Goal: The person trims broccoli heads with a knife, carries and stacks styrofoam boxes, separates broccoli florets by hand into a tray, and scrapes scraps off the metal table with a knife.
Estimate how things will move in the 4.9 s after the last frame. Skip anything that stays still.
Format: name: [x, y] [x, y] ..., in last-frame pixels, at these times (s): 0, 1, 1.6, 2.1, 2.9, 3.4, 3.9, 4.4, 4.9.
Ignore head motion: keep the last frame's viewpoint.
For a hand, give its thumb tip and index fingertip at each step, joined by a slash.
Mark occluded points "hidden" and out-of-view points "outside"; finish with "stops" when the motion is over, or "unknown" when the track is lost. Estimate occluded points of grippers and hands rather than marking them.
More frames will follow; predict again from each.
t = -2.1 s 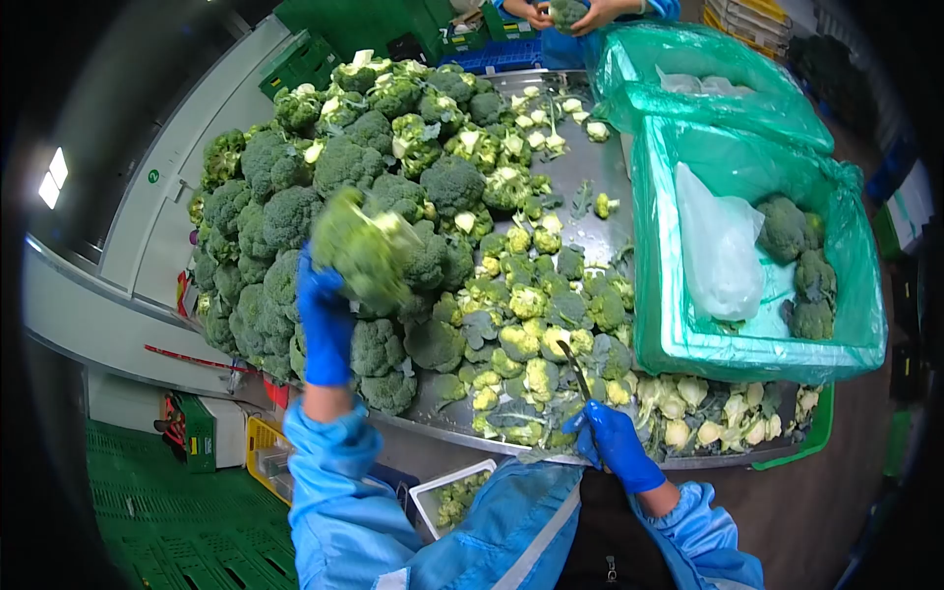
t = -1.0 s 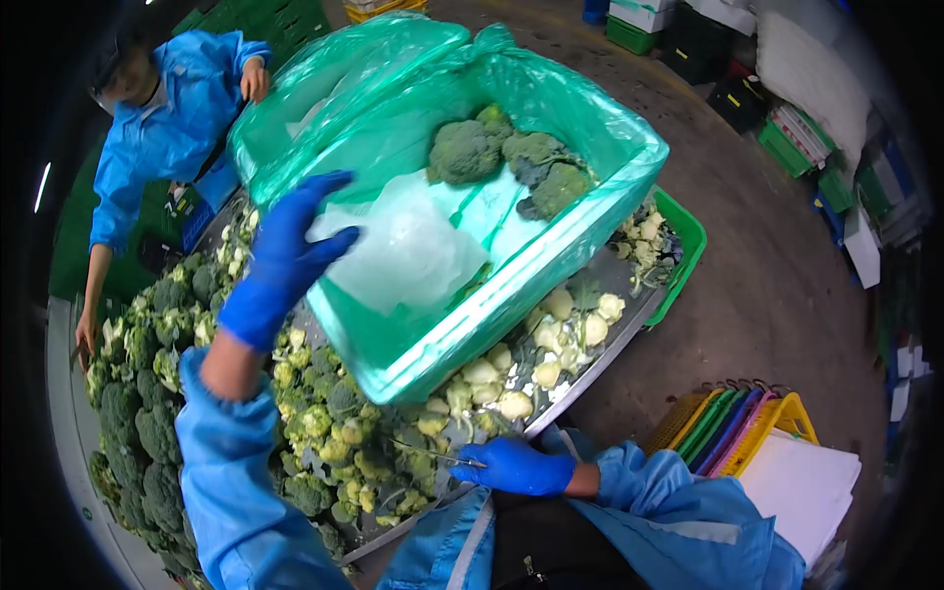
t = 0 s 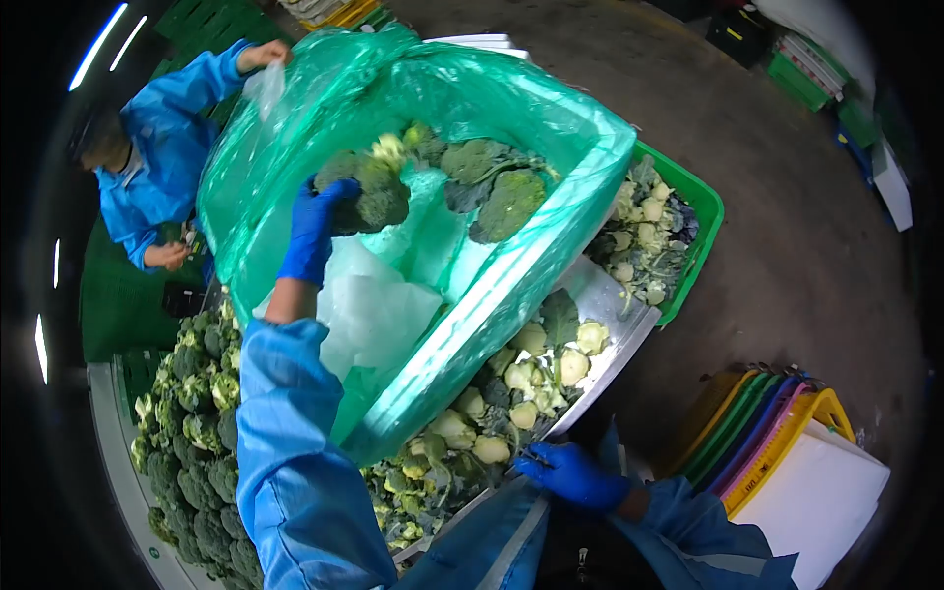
trimming knife: [524, 454] [388, 529] [428, 481] [458, 474] [498, 465] [383, 541] [390, 525] [353, 521] [346, 536]
large broccoli head: [363, 189] [370, 518] [399, 500] [419, 498] [371, 514] [346, 531] [339, 532] [303, 499] [297, 518]
left hand: [354, 184]/[342, 174] [359, 544]/[332, 503] [390, 528]/[364, 494] [395, 523]/[395, 496] [362, 547]/[330, 510] [342, 549]/[299, 511] [343, 556]/[294, 512] [313, 528]/[277, 499] [325, 532]/[271, 533]
right hand: [519, 465]/[528, 462] [411, 552]/[411, 538] [456, 495]/[464, 483] [472, 491]/[474, 479] [490, 473]/[499, 463] [407, 551]/[424, 537] [394, 534]/[420, 529] [348, 523]/[369, 529] [337, 530]/[365, 558]

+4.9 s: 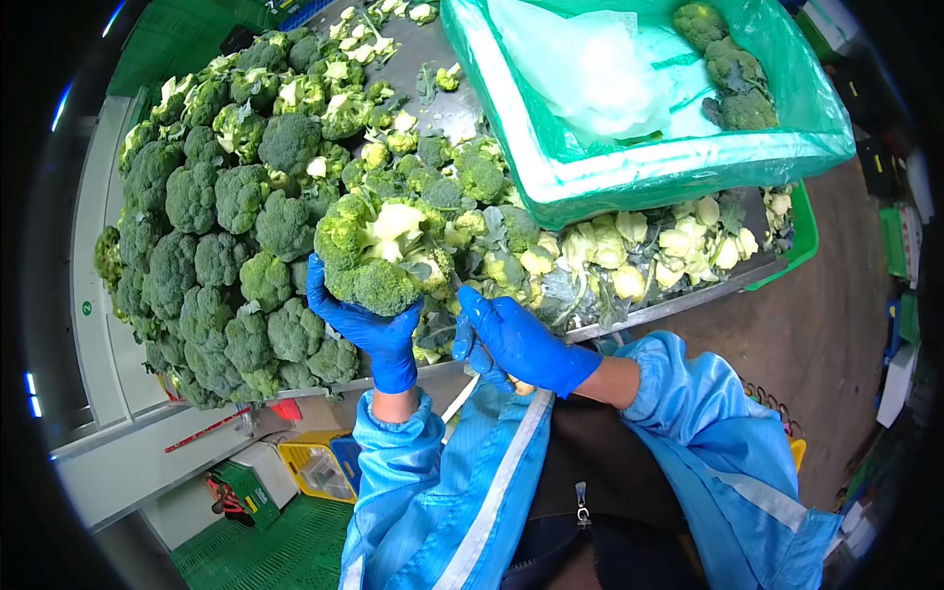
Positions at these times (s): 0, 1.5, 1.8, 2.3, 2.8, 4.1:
trimming knife: [465, 302] [470, 295] [466, 283] [502, 258] [425, 233] [506, 321]
large broccoli head: [381, 251] [391, 255] [390, 258] [382, 266] [389, 251] [111, 242]
left hand: [425, 286]/[314, 263] [428, 287]/[335, 273] [411, 292]/[337, 263] [355, 303]/[342, 265] [362, 289]/[346, 251] [141, 224]/[115, 219]
right hand: [467, 286]/[460, 350] [462, 262]/[456, 322] [454, 276]/[481, 330] [504, 274]/[528, 289] [442, 279]/[456, 243] [495, 335]/[496, 314]

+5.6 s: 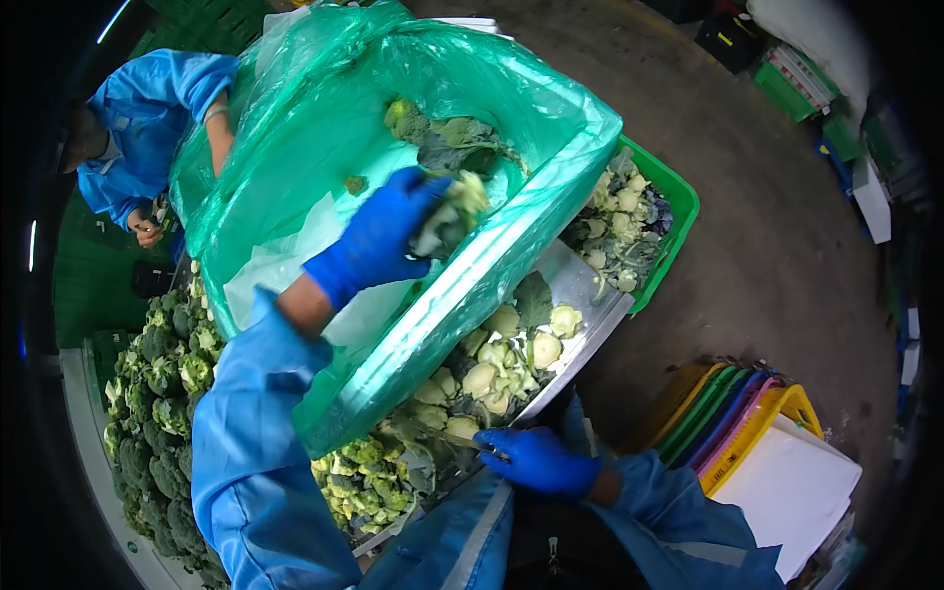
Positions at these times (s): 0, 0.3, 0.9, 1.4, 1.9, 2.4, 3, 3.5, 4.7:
trimming knife: [472, 444] [462, 453] [328, 499] [400, 466] [302, 520] [306, 466] [346, 478] [343, 492] [451, 450]
leafy broccoli head: [447, 215] [242, 265] [319, 491] [319, 498] [326, 488] [334, 517] [140, 535] [147, 526] hidden
left hand: [432, 249]/[450, 183] [202, 324]/[205, 272] [287, 521]/[270, 475] [290, 523]/[266, 488] [294, 506]/[292, 478] [295, 527]/[298, 505] [138, 554]/[140, 544] [153, 521]/[158, 523] [412, 171]/[399, 171]
right hand: [485, 458]/[482, 439] [471, 469]/[466, 445] [355, 515]/[360, 504] [403, 483]/[423, 475] [340, 542]/[294, 510] [320, 491]/[330, 499] [359, 506]/[366, 495] [345, 506]/[350, 492] [466, 469]/[453, 439]

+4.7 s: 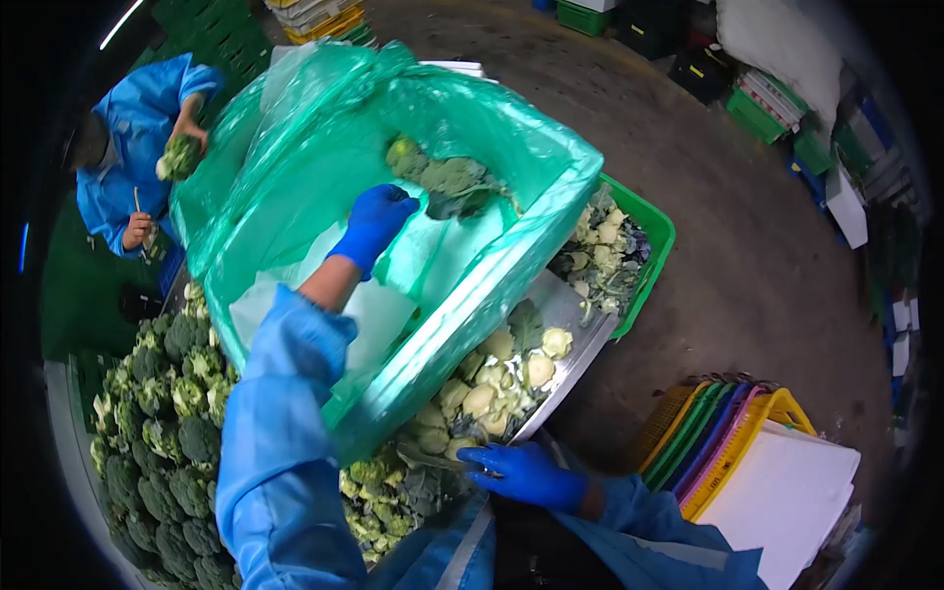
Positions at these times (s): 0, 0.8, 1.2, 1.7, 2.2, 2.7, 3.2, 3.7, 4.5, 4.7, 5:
trimming knife: [457, 463] [501, 437] [439, 464] [372, 553] [426, 475] [422, 460] [351, 464] [366, 516] [334, 545] [328, 525] [345, 529]
leafy broccoli head: [454, 181] [345, 222] [266, 444] [336, 528] [387, 509] [362, 505] [376, 516] [345, 535] outside outside [201, 585]
left hand: [417, 204]/[404, 204] [347, 256]/[305, 192] [236, 484]/[227, 446] [345, 561]/[287, 499] [407, 528]/[355, 497] [320, 531]/[325, 506] [331, 517]/[340, 492] [329, 543]/[334, 513] outside outside outside
right hand: [473, 481]/[459, 453] [513, 452]/[509, 435] [448, 492]/[442, 472] [390, 559]/[387, 550] [437, 489]/[441, 478] [444, 485]/[446, 465] [376, 511]/[362, 486] [369, 532]/[343, 504] [342, 549]/[326, 542] [341, 535]/[315, 519] [348, 536]/[327, 518]

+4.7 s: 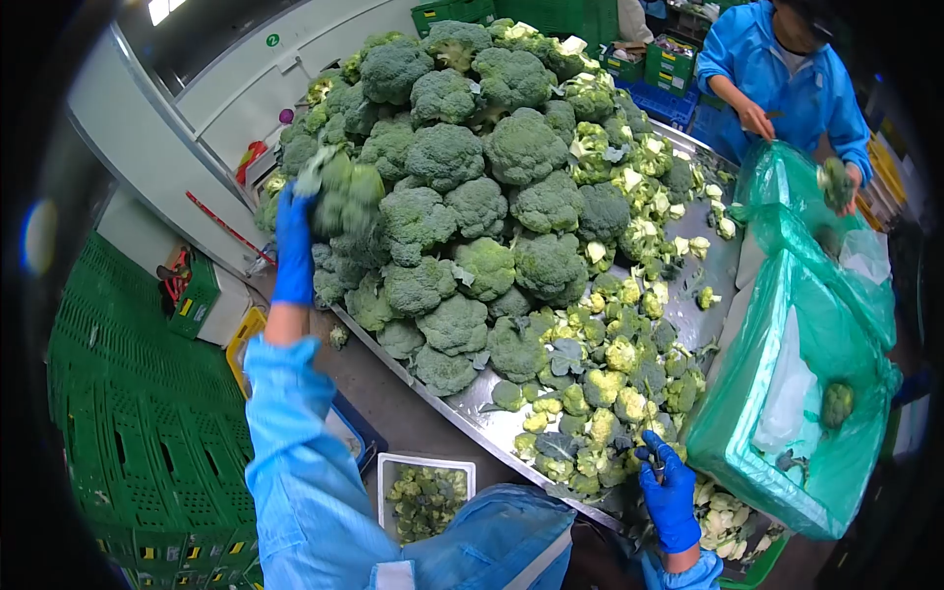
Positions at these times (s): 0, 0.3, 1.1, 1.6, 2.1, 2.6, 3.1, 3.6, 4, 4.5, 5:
trimming knife: [649, 457] [647, 474] [663, 510] [714, 554] [767, 577] [750, 582] outside outside [744, 580] [799, 525] [714, 539]
leafy broccoli head: [342, 196] [354, 177] hidden hidden hidden hidden hidden hidden hidden hidden hidden
yellowish broccoli head: [836, 403] [836, 403] [836, 403] [836, 403] [836, 403] [836, 403] [832, 407] [852, 380] [818, 442] [792, 470] [663, 517]
broccoli stem and leaf scraps: [726, 521] [726, 521] [726, 521] [739, 536] [763, 547] stops
left hand: [312, 190]/[312, 183] [334, 175]/[324, 175] [369, 172]/[332, 163] [445, 177]/[425, 154] [696, 293]/[705, 262] [831, 427]/[838, 407] [857, 400]/[846, 407] [868, 366]/[854, 371] [834, 422]/[830, 419] [807, 464]/[805, 447] [663, 511]/[673, 498]
right hand: [640, 472]/[649, 439] [635, 476]/[647, 448] [654, 532]/[642, 537] [711, 562]/[702, 562] [763, 578]/[753, 581] [739, 587]/[733, 585] outside outside [746, 575]/[751, 566] [787, 550]/[793, 545] [710, 560]/[715, 556]

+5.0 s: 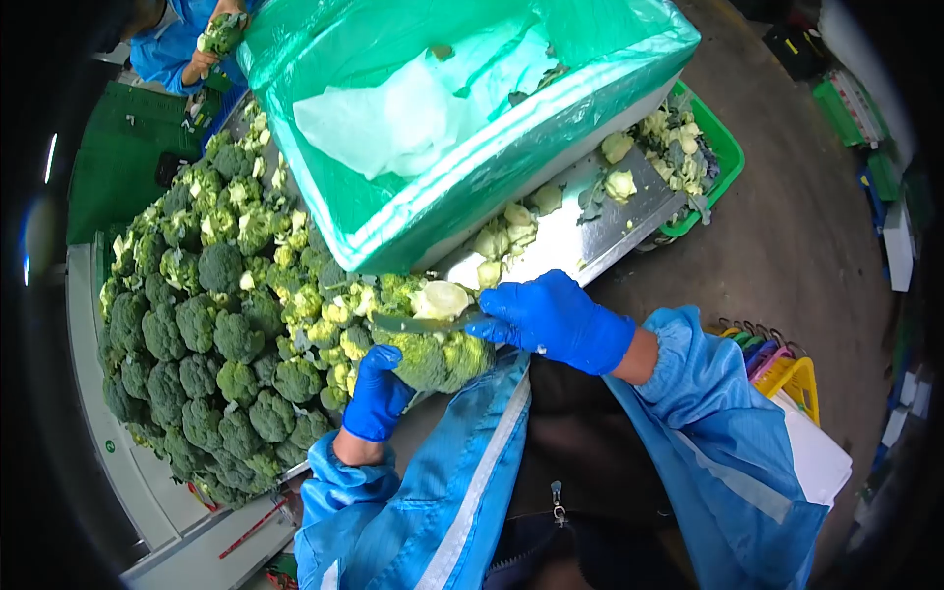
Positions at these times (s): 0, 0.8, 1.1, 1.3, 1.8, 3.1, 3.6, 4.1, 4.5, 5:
trimming knife: [435, 324] [539, 293] [497, 315] [457, 314] [455, 330] [568, 277] [597, 265] [635, 253] [698, 183] [707, 181]
yellowish broccoli head: [435, 339] [335, 343] [210, 415] [177, 458] [155, 423] hidden hidden hidden hidden hidden
pale broccoli stem pieces: [509, 236] [509, 236] [509, 236] [509, 236] [509, 236] [509, 236] [509, 236] [509, 236] [649, 164] [659, 183]
left hand: [392, 358]/[398, 332] [321, 385]/[296, 340] [211, 434]/[199, 430] [174, 459]/[167, 473] [160, 429]/[151, 444] [173, 439]/[167, 447] [525, 281]/[483, 235] [546, 258]/[528, 256] [634, 174]/[614, 146] [643, 210]/[636, 185]
right hand: [478, 334]/[494, 312] [537, 279]/[545, 293] [491, 297]/[503, 313] [456, 306]/[476, 321] [447, 309]/[461, 328] [577, 250]/[577, 271] [595, 269]/[613, 284] [631, 249]/[641, 274] [698, 182]/[704, 209] [702, 180]/[706, 195]

